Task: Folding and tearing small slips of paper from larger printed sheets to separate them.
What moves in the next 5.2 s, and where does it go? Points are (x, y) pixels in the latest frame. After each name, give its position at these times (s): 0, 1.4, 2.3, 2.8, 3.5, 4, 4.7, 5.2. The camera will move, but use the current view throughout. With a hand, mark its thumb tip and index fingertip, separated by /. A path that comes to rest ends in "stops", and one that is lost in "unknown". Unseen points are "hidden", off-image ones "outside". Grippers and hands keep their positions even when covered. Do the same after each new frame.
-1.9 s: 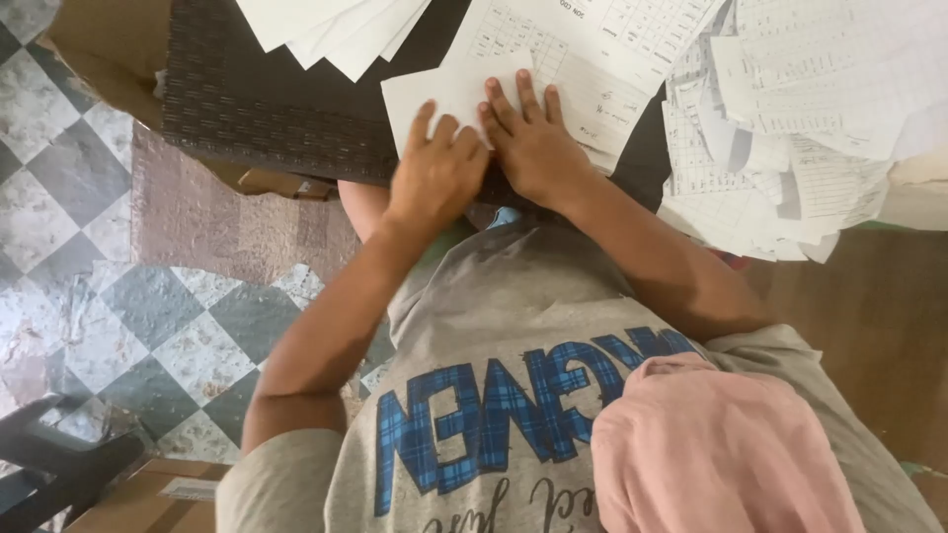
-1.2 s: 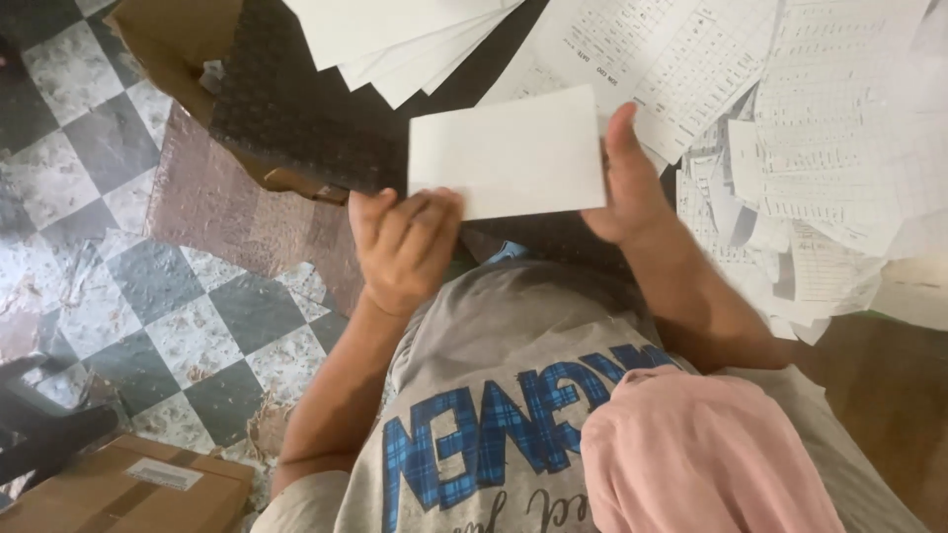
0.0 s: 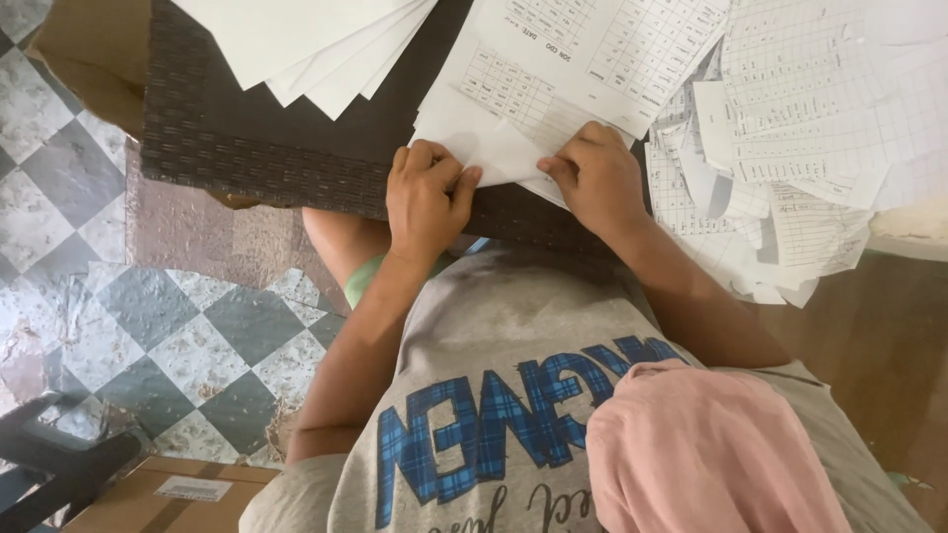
white paper sheet (first): (492, 151) (475, 155) (483, 149) (477, 146) (464, 137) (463, 136) (461, 153) (452, 151)
left hand: (476, 168)/(457, 188) (499, 162)/(477, 173) (481, 151)/(470, 171) (482, 153)/(471, 170) (485, 153)/(472, 170) (486, 149)/(460, 163) (505, 223)/(490, 184) (489, 217)/(486, 188)
right hand: (541, 158)/(560, 167) (540, 166)/(565, 171) (545, 154)/(567, 165) (552, 155)/(573, 170) (526, 182)/(499, 151) (525, 188)/(500, 151) (572, 207)/(540, 162) (485, 229)/(460, 159)

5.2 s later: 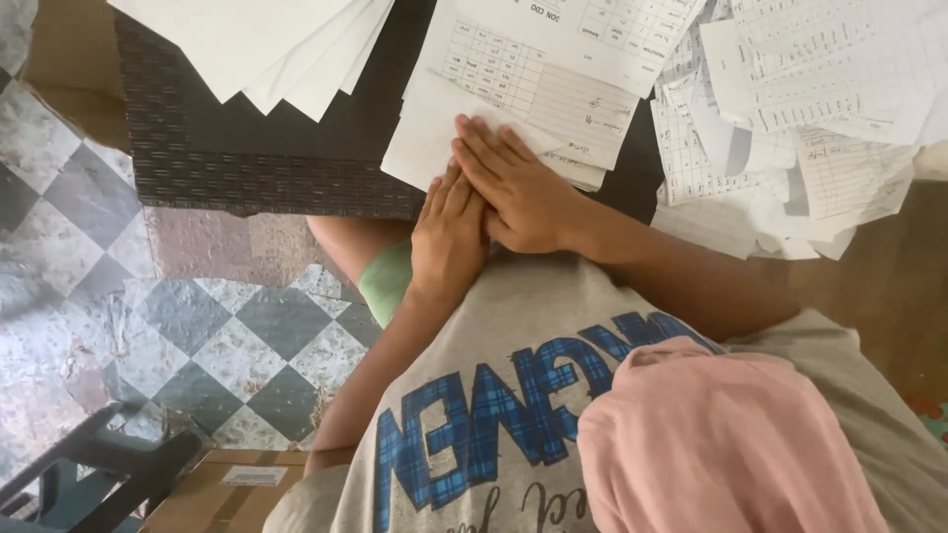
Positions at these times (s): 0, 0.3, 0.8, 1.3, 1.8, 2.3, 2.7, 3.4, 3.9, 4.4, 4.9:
white paper sheet (first): (441, 136) (453, 133) (477, 144) (475, 157) (452, 149) (448, 150) (447, 147) (430, 108) (411, 96) (439, 111) (484, 121)
left hand: (490, 201)/(483, 171) (495, 193)/(485, 167) (467, 117)/(466, 88) (449, 135)/(449, 154) (465, 129)/(470, 156) (458, 146)/(463, 165) (467, 153)/(466, 155) (476, 142)/(356, 97) (485, 156)/(489, 167) (459, 151)/(491, 182) (498, 178)/(505, 195)
right hand: (487, 214)/(451, 144) (516, 204)/(521, 132) (514, 143)/(530, 144) (529, 142)/(527, 137) (538, 152)/(537, 147) (534, 147)/(535, 155) (527, 147)/(541, 160) (531, 132)/(537, 132) (515, 169)/(523, 171) (508, 161)/(522, 168) (538, 145)/(554, 160)

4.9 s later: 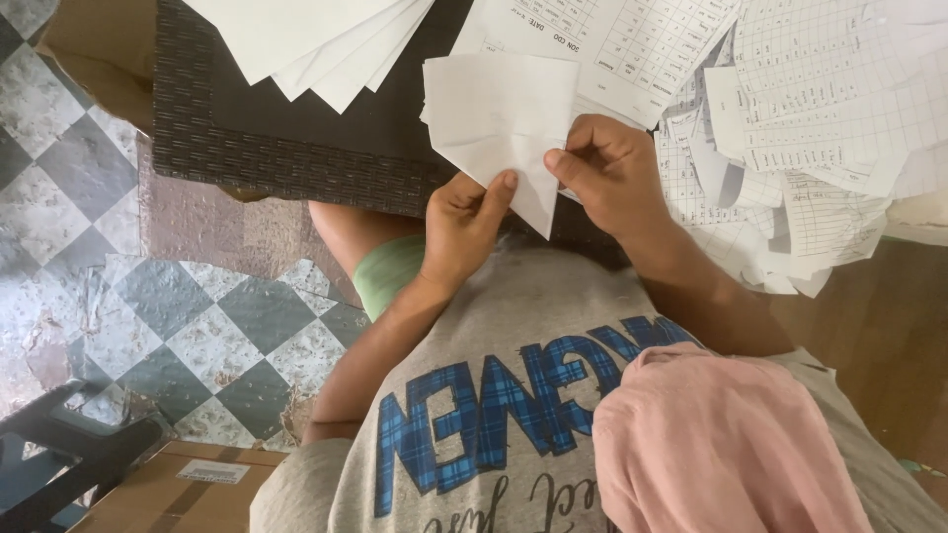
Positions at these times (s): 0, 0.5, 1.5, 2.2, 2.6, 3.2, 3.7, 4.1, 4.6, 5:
white paper sheet (first): (501, 126) (442, 124) (449, 115) (472, 105) (448, 87) (416, 83) (417, 82) (421, 82) (424, 81) (431, 90)
left hand: (507, 181)/(511, 198) (496, 168)/(510, 190) (488, 152)/(510, 169) (493, 135)/(507, 165) (469, 115)/(469, 162) (457, 125)/(475, 145) (464, 124)/(488, 114) (463, 122)/(467, 156) (458, 119)/(477, 141) (466, 132)/(481, 158)
right hand: (549, 153)/(562, 168) (517, 170)/(515, 180) (520, 189)/(524, 175) (524, 205)/(525, 193) (520, 196)/(523, 182) (521, 183)/(517, 186) (526, 176)/(519, 184) (521, 172)/(522, 182) (530, 180)/(520, 192) (527, 187)/(529, 199)

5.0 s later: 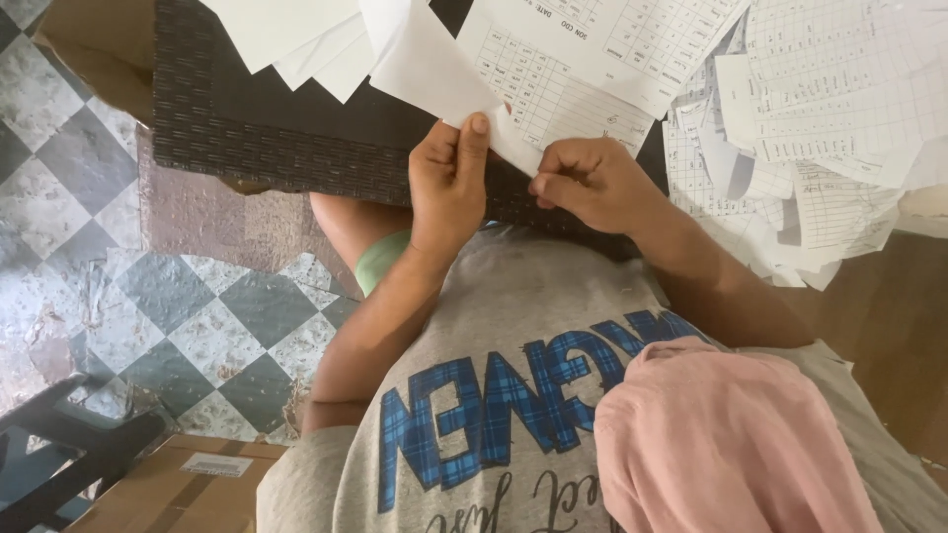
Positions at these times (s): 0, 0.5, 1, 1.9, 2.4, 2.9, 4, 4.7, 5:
white paper sheet (first): (437, 81) (460, 82) (454, 105) (453, 128) (419, 192) (375, 204) hidden hidden hidden
white paper sheet (second): (270, 25) (270, 25) (270, 25) (270, 25) (270, 25) (270, 25) (270, 25) (270, 25) outside
left hand: (472, 125)/(487, 152) (541, 148)/(524, 141) (420, 48)/(408, 53) (371, 82)/(364, 107) (515, 179)/(514, 196) (485, 181)/(488, 168) (208, 199)/(196, 204) (224, 36)/(250, 18) (238, 36)/(257, 8)
right hand: (534, 182)/(536, 194) (524, 168)/(524, 181) (528, 190)/(531, 207) (536, 190)/(545, 207) (564, 219)/(560, 218) (523, 188)/(533, 190) (580, 139)/(585, 149) (557, 171)/(561, 176) (523, 185)/(522, 178)

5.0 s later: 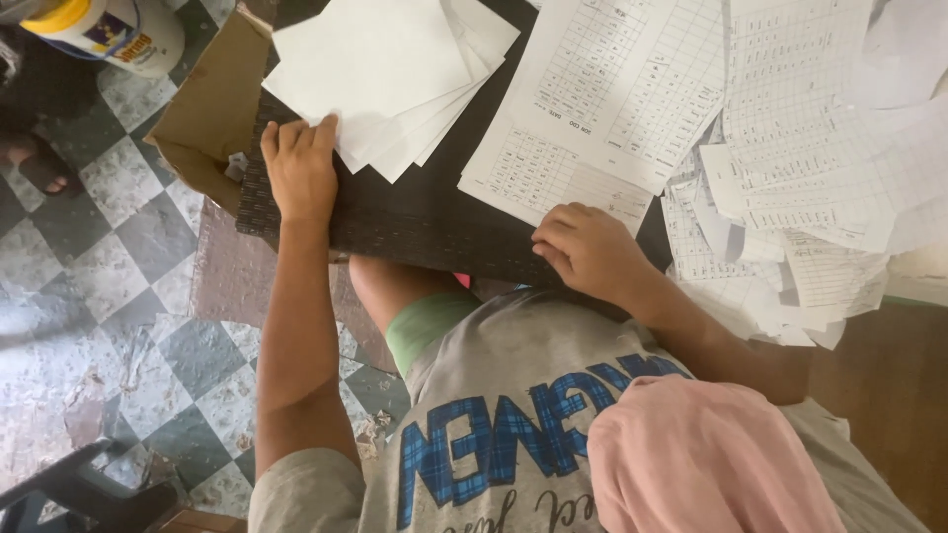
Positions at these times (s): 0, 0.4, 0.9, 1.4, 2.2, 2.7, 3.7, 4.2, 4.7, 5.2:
white paper sheet (second): (370, 59) (424, 100) (544, 183) (546, 203) (549, 189) (552, 203) (545, 228) (551, 242) (545, 240) (557, 220)
left hand: (314, 135)/(331, 116) (401, 165)/(412, 156) (466, 217)/(532, 194) (512, 261)/(519, 245) (509, 208)/(481, 186) (511, 217)/(483, 183) (522, 236)/(537, 210) (567, 225)/(554, 222) (558, 225)/(538, 223) (504, 215)/(496, 221)
right hand: (538, 247)/(537, 241) (529, 226)/(530, 175) (610, 167)/(617, 123) (625, 253)/(599, 212) (602, 218)/(611, 181) (599, 229)/(593, 219) (603, 216)/(604, 207) (604, 231)/(601, 220) (575, 215)/(573, 223) (619, 183)/(618, 197)

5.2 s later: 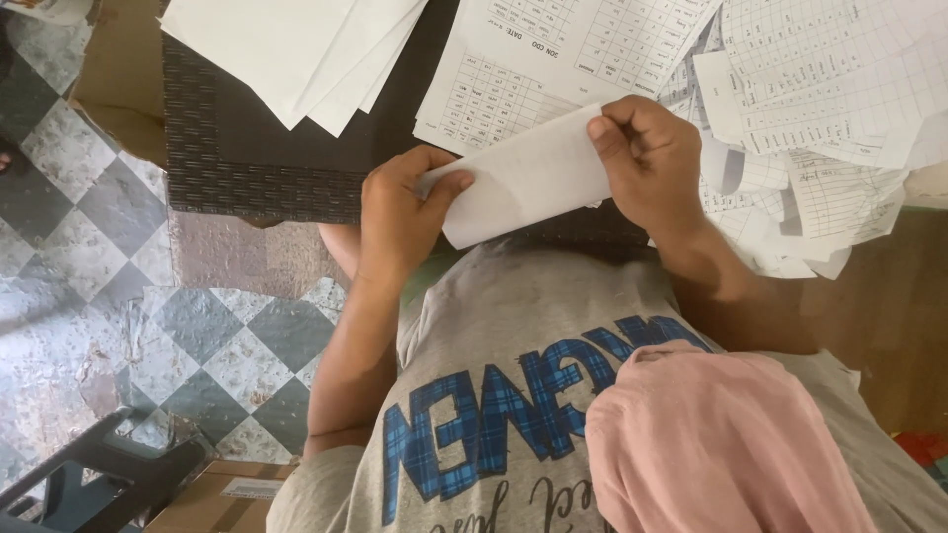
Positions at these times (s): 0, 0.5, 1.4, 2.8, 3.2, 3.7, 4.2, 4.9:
white paper sheet (second): (521, 175) (515, 173) (505, 151) (515, 143) (507, 146) (507, 149) (489, 151) (483, 137)
left hand: (464, 170)/(456, 177) (458, 166)/(445, 162) (445, 130)/(437, 148) (541, 170)/(505, 105) (541, 166)/(504, 109) (543, 168)/(509, 109) (533, 162)/(507, 109) (514, 165)/(497, 109)
right hand: (596, 119)/(596, 135) (594, 111)/(592, 126) (564, 91)/(569, 104) (550, 87)/(565, 95) (548, 82)/(568, 99) (555, 87)/(566, 97) (543, 107)/(533, 94) (487, 170)/(501, 97)

